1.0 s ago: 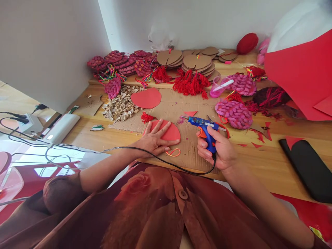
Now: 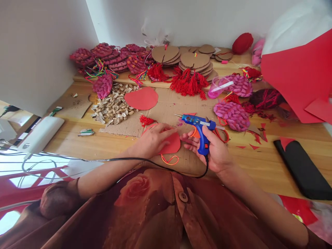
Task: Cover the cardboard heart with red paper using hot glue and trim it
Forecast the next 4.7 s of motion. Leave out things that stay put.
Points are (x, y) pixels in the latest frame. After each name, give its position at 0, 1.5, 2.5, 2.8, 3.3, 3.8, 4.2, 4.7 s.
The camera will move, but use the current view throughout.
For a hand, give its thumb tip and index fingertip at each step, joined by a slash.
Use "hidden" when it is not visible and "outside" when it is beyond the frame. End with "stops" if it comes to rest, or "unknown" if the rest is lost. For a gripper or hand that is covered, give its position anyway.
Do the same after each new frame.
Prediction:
blue hot glue gun: (199, 125) (189, 124) (192, 127) (191, 127) (192, 127) (194, 131) (194, 133) (197, 139)
red paper-covered cardboard ornament with tassel: (166, 139) (159, 137) stops
left hand: (169, 140)/(178, 131) (167, 140)/(168, 141) (167, 139)/(168, 140) (166, 138)/(168, 139) stops
right hand: (200, 125)/(193, 135) (186, 131)/(195, 141) (188, 134)/(199, 146) (187, 133)/(198, 144) (189, 134)/(199, 144) (190, 138)/(203, 148) (190, 141)/(203, 150) (193, 146)/(205, 156)

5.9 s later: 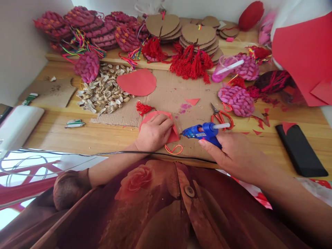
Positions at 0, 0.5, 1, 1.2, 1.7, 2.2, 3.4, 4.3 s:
blue hot glue gun: (203, 132) (199, 131) (223, 111) (215, 111) (214, 111) (212, 112) (213, 111) (208, 111)
left hand: (170, 125)/(173, 126) (172, 125)/(175, 119) (175, 133)/(179, 121) (174, 132)/(178, 118) (173, 133)/(178, 119) (176, 145)/(185, 133) (177, 142)/(186, 134) (176, 146)/(183, 141)
right hand: (201, 140)/(214, 150) (198, 140)/(207, 147) (228, 110)/(215, 121) (222, 108)/(207, 120) (220, 109)/(206, 119) (217, 110)/(204, 119) (217, 110)/(203, 118) (212, 110)/(199, 116)

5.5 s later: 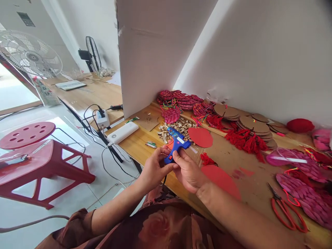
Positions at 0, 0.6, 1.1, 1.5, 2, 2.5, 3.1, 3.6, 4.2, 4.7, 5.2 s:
blue hot glue gun: (178, 142) (148, 125) (153, 129) stops
red paper-covered cardboard ornament with tassel: (220, 183) (220, 183) (216, 182) (230, 187) (230, 187) (230, 187) (230, 187) (230, 187) (230, 187) (229, 186) (235, 191)
left hand: (178, 165)/(170, 155) (143, 131)/(141, 128) (197, 167)/(205, 157) (227, 200)/(224, 172) (220, 195)/(222, 175) (210, 187)/(217, 172) (212, 192)/(222, 172) (206, 199)/(222, 194) (204, 202)/(218, 206) (210, 201)/(221, 206) (208, 201)/(220, 205)
right hand: (173, 149)/(168, 144) (212, 188)/(203, 186) (225, 192)/(217, 175) (213, 193)/(215, 169) (226, 218)/(232, 192) (214, 186)/(218, 166) (215, 202)/(226, 175) (217, 207)/(228, 177) (218, 205)/(227, 176) (225, 197)/(226, 177) (243, 216)/(247, 186)

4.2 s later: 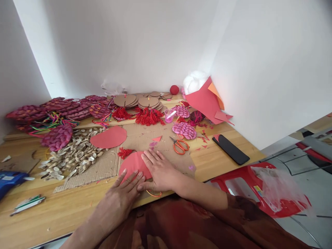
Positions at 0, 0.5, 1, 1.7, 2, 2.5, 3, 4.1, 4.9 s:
red paper-covered cardboard ornament with tassel: (136, 167) (136, 167) (138, 168) (138, 166) (141, 167) (139, 170) (138, 161) (140, 158) (133, 168)
left hand: (134, 193)/(146, 183) (133, 190)/(144, 184) (133, 191)/(142, 184) (141, 170)/(139, 155) (142, 170)/(133, 154) (140, 170)/(125, 150) (138, 153)/(133, 161) (135, 136)/(136, 144) (130, 153)/(130, 143)
right hand: (137, 189)/(143, 155) (142, 175)/(143, 156) (155, 177)/(153, 152) (146, 169)/(138, 154) (147, 168)/(150, 150) (148, 163)/(151, 162) (147, 157)/(152, 157) (158, 153)/(165, 158) (158, 176)/(146, 184)

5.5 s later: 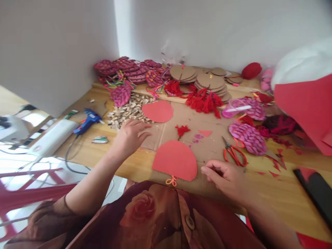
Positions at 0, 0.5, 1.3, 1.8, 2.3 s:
blue hot glue gun: (90, 118) (91, 118) (187, 135) (286, 106) hidden
left hand: (151, 132)/(151, 126) (85, 127)/(77, 123) (172, 153)/(171, 145) (176, 151)/(178, 147) (181, 164)/(181, 154)
right hand: (204, 167)/(210, 178) (193, 164)/(195, 169) (181, 156)/(169, 148) (278, 120)/(251, 134) unknown

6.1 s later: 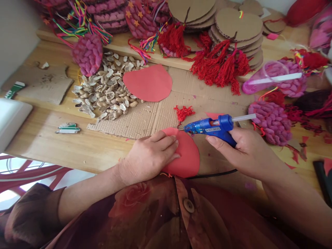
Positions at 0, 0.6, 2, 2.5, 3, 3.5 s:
blue hot glue gun: (216, 127) (217, 130) hidden (284, 122) (250, 112) (197, 108)
small triangular red paper scrap: (213, 116) (213, 116) (213, 116) (213, 116) (197, 122) (179, 128)
left hand: (177, 154)/(178, 144) (179, 154)/(178, 144) (194, 124)/(190, 124) (205, 114)/(202, 113) (191, 127)/(188, 129) (170, 128)/(171, 129)
right hand: (209, 138)/(216, 144) (211, 139)/(222, 149) unknown

